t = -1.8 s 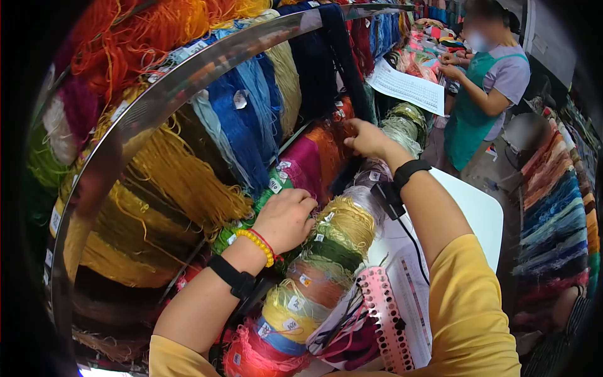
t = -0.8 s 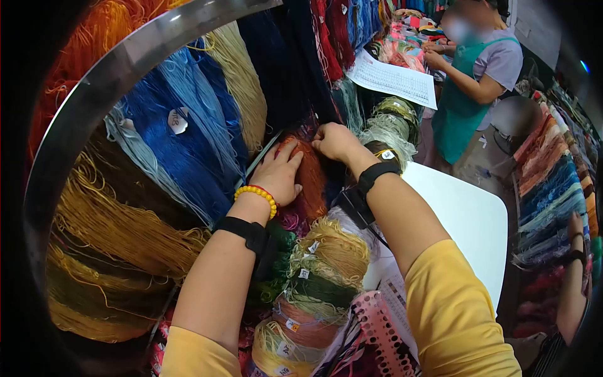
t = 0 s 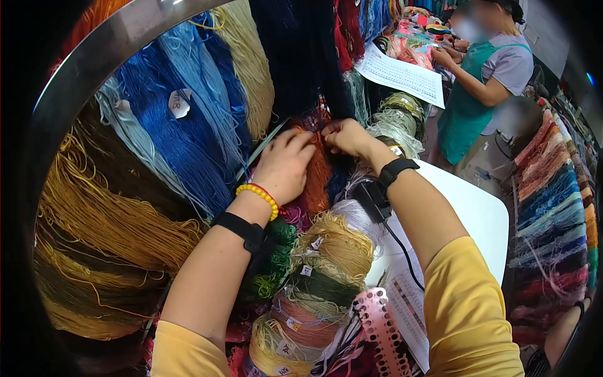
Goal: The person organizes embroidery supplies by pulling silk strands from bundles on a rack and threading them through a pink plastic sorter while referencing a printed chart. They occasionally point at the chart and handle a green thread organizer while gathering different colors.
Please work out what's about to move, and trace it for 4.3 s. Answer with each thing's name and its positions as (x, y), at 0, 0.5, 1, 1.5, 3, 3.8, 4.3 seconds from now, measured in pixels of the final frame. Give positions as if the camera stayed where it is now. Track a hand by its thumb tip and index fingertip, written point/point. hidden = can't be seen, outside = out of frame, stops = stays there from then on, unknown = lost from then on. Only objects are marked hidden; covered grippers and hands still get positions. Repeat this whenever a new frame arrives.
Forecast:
rust-red silk strand: (321, 132) (318, 130) (320, 131) (323, 133) (322, 132) (335, 133) (333, 131)
left hand: (304, 170)/(314, 143) (302, 147)/(310, 125) (303, 149)/(308, 129) (301, 149)/(306, 129) (302, 148)/(313, 128) (308, 147)/(312, 117) (309, 148)/(308, 127)
right hand: (326, 140)/(324, 139) (318, 135)/(322, 134) (324, 138)/(323, 138) (331, 135)/(329, 140) (325, 137)/(326, 137) (341, 138)/(344, 144) (339, 135)/(347, 140)

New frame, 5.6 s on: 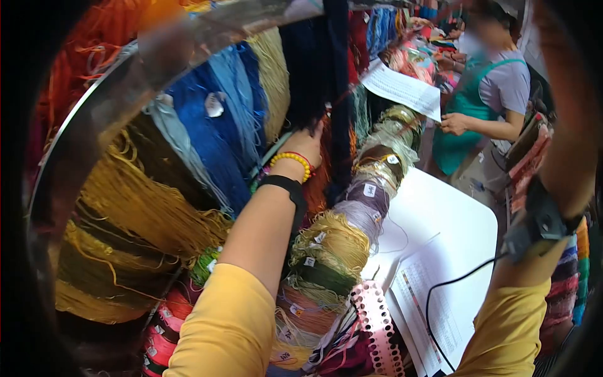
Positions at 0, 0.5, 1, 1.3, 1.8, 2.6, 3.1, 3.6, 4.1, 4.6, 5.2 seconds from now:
rust-red silk strand: (379, 62) outside hidden hidden hidden outside outside outside (423, 355) (434, 357) (437, 375)

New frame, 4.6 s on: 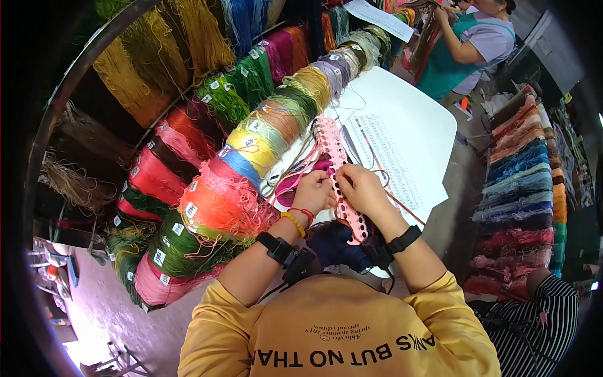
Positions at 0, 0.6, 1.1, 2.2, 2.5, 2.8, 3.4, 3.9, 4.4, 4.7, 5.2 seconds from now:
pink plastic thread sorter: (340, 179) (335, 182) (337, 182) (335, 181) (325, 177) (332, 175) (290, 163) (318, 172) (338, 172) stops
printed colour chart sheets: (395, 164) (395, 164) (395, 164) (395, 164) (387, 168) (384, 167) (381, 175) (381, 170) stops
rust-red silk strand: (388, 192) (391, 201) (347, 206) hidden hidden hidden hidden hidden hidden hidden hidden
left hand: (330, 180)/(332, 178) (314, 182)/(328, 178) (330, 195)/(337, 199) (332, 205)/(332, 211) (322, 195)/(316, 206) (330, 191)/(318, 201) (285, 186)/(289, 188) (314, 194)/(315, 198) (334, 186)/(322, 195) (329, 195)/(318, 189) (227, 224)/(227, 192)
right hand: (341, 178)/(342, 178) (348, 181)/(350, 180) (347, 180)/(353, 176) (353, 182)/(349, 170) (417, 187)/(428, 167) (411, 202)/(424, 182) (391, 199)/(397, 180) (351, 211)/(344, 194) (382, 188)/(382, 175) (383, 188)/(385, 171) (373, 152)/(371, 134)

